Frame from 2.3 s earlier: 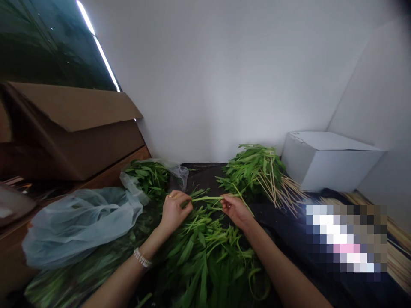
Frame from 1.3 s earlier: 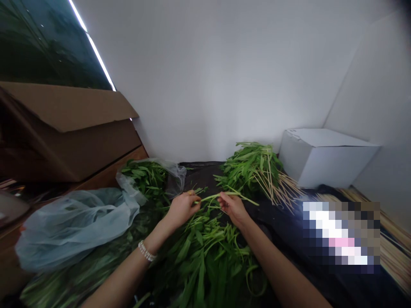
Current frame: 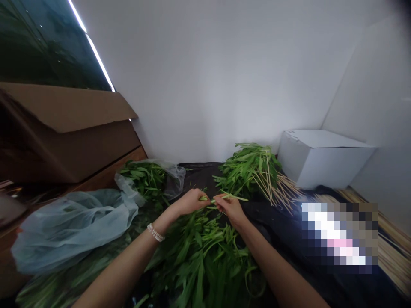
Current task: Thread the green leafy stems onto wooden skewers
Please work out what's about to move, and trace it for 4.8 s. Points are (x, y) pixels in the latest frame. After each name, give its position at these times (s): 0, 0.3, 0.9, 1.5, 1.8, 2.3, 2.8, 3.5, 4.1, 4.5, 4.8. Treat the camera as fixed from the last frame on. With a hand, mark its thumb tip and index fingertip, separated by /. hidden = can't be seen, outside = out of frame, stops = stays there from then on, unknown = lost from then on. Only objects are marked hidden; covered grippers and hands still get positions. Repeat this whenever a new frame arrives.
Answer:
long leafy green stem: (213, 201) (214, 200) (219, 194) (215, 197) (210, 194) (213, 194) (215, 194) (167, 189) hidden hidden hidden
left hand: (210, 202)/(210, 205) (204, 203)/(207, 204) (186, 181)/(190, 185) (210, 197)/(212, 198) (198, 195)/(201, 196) (187, 176)/(189, 181) (213, 197)/(214, 198) (172, 172)/(171, 175) (207, 204)/(206, 202) (232, 210)/(226, 195) (225, 207)/(224, 194)
right hand: (215, 198)/(215, 199) (221, 192)/(221, 195) (229, 190)/(224, 191) (224, 193)/(218, 192) (223, 192)/(218, 193) (225, 190)/(219, 192) (223, 191)/(217, 192) (226, 189)/(227, 198) (225, 189)/(223, 196) (230, 187)/(225, 192) (234, 186)/(229, 190)

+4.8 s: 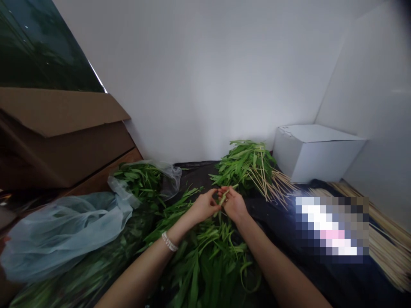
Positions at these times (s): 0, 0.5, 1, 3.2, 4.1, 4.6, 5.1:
wooden skewer: hidden hidden hidden (242, 191) (274, 210) (283, 226) (297, 237)
left hand: (220, 206)/(220, 192) (213, 209)/(214, 207) (216, 193)/(215, 194) (149, 290)/(157, 272) (236, 290)/(255, 268) (215, 262)/(241, 252) (205, 276)/(214, 271)
right hand: (229, 184)/(225, 188) (225, 185)/(221, 190) (218, 192)/(217, 187) (238, 174)/(238, 172) (269, 211)/(268, 213) (273, 220)/(266, 210) (275, 224)/(268, 218)

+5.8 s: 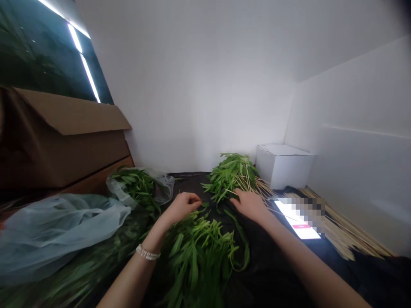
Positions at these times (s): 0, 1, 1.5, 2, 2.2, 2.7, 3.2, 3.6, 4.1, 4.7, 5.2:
wooden skewer: (250, 198) (217, 209) (226, 189) (218, 205) (221, 203) (232, 204) (223, 205) (223, 205) (224, 205) (225, 208) (224, 209)
leafy green sprig with thick stalk: hidden hidden (209, 193) (201, 202) (198, 198) (178, 190) (192, 194) (192, 194) (192, 194) (194, 196) (194, 198)
left hand: (201, 202)/(201, 205) (204, 223)/(207, 210) (190, 194)/(190, 192) (204, 207)/(206, 203) (197, 199)/(197, 198) (177, 188)/(179, 186) (192, 196)/(193, 194) (193, 196)/(193, 194) (193, 196)/(192, 194) (195, 198)/(193, 195) (196, 200)/(194, 198)
right hand: (233, 199)/(236, 195) (207, 213)/(209, 217) (219, 186)/(220, 193) (205, 202)/(202, 205) (206, 200)/(205, 194) (214, 195)/(210, 193) (209, 203)/(202, 195) (209, 202)/(203, 195) (210, 201)/(203, 195) (209, 203)/(204, 197) (208, 204)/(204, 202)

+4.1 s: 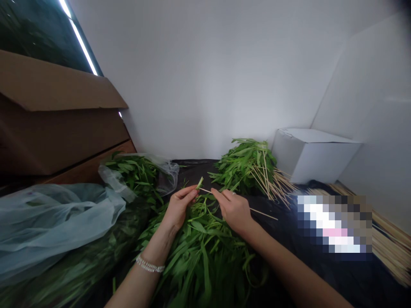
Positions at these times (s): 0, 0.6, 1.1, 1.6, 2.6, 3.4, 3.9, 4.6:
wooden skewer: (238, 204) (239, 207) (238, 208) (239, 197) (245, 192) (244, 193) (236, 201) (237, 202)
leafy green sprig with thick stalk: (198, 188) (200, 190) (201, 192) (217, 191) (228, 182) (227, 183) (213, 195) (212, 195)
leafy green sprig: hidden hidden hidden hidden hidden (183, 187) (196, 195) (198, 195)
left hand: (199, 191)/(197, 187) (201, 194)/(199, 189) (203, 197)/(201, 192) (199, 190)/(205, 192) (201, 203)/(209, 198) (175, 180)/(175, 180) (196, 188)/(195, 185) (199, 190)/(198, 187)
right hand: (220, 198)/(212, 190) (219, 199)/(212, 191) (217, 201)/(213, 198) (225, 192)/(220, 190) (237, 183)/(233, 182) (234, 184)/(231, 183) (219, 197)/(214, 195) (218, 198)/(213, 196)

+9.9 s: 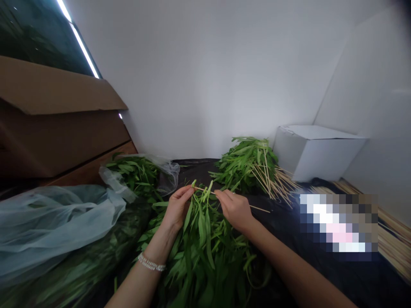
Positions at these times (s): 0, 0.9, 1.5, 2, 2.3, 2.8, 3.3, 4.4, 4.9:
wooden skewer: (232, 199) (233, 202) (232, 204) (232, 205) (243, 183) (245, 182) (246, 181) (243, 184) (242, 185)
leafy green sprig with thick stalk: (208, 193) (208, 195) (208, 196) (207, 197) (231, 178) (232, 177) (235, 175) (231, 175) (230, 176)
leafy green sprig: (204, 195) (204, 196) (204, 198) (204, 198) (227, 176) (228, 174) (231, 172) (227, 173) (227, 174)
leafy green sprig: (192, 192) (193, 193) (195, 194) (198, 197) (221, 178) (222, 175) stops
left hand: (195, 190)/(193, 187) (195, 191)/(194, 188) (198, 193)/(195, 191) (201, 195)/(199, 193) (198, 191)/(200, 193) (210, 214)/(211, 212) (194, 210)/(200, 214) (199, 218)/(203, 217) (190, 187)/(189, 184)
right hand: (220, 198)/(214, 193) (220, 199)/(214, 193) (219, 200)/(214, 195) (218, 201)/(213, 196) (237, 182)/(233, 182) (241, 179)/(237, 179) (244, 178)/(240, 177) (240, 180)/(237, 179) (239, 181)/(235, 180)

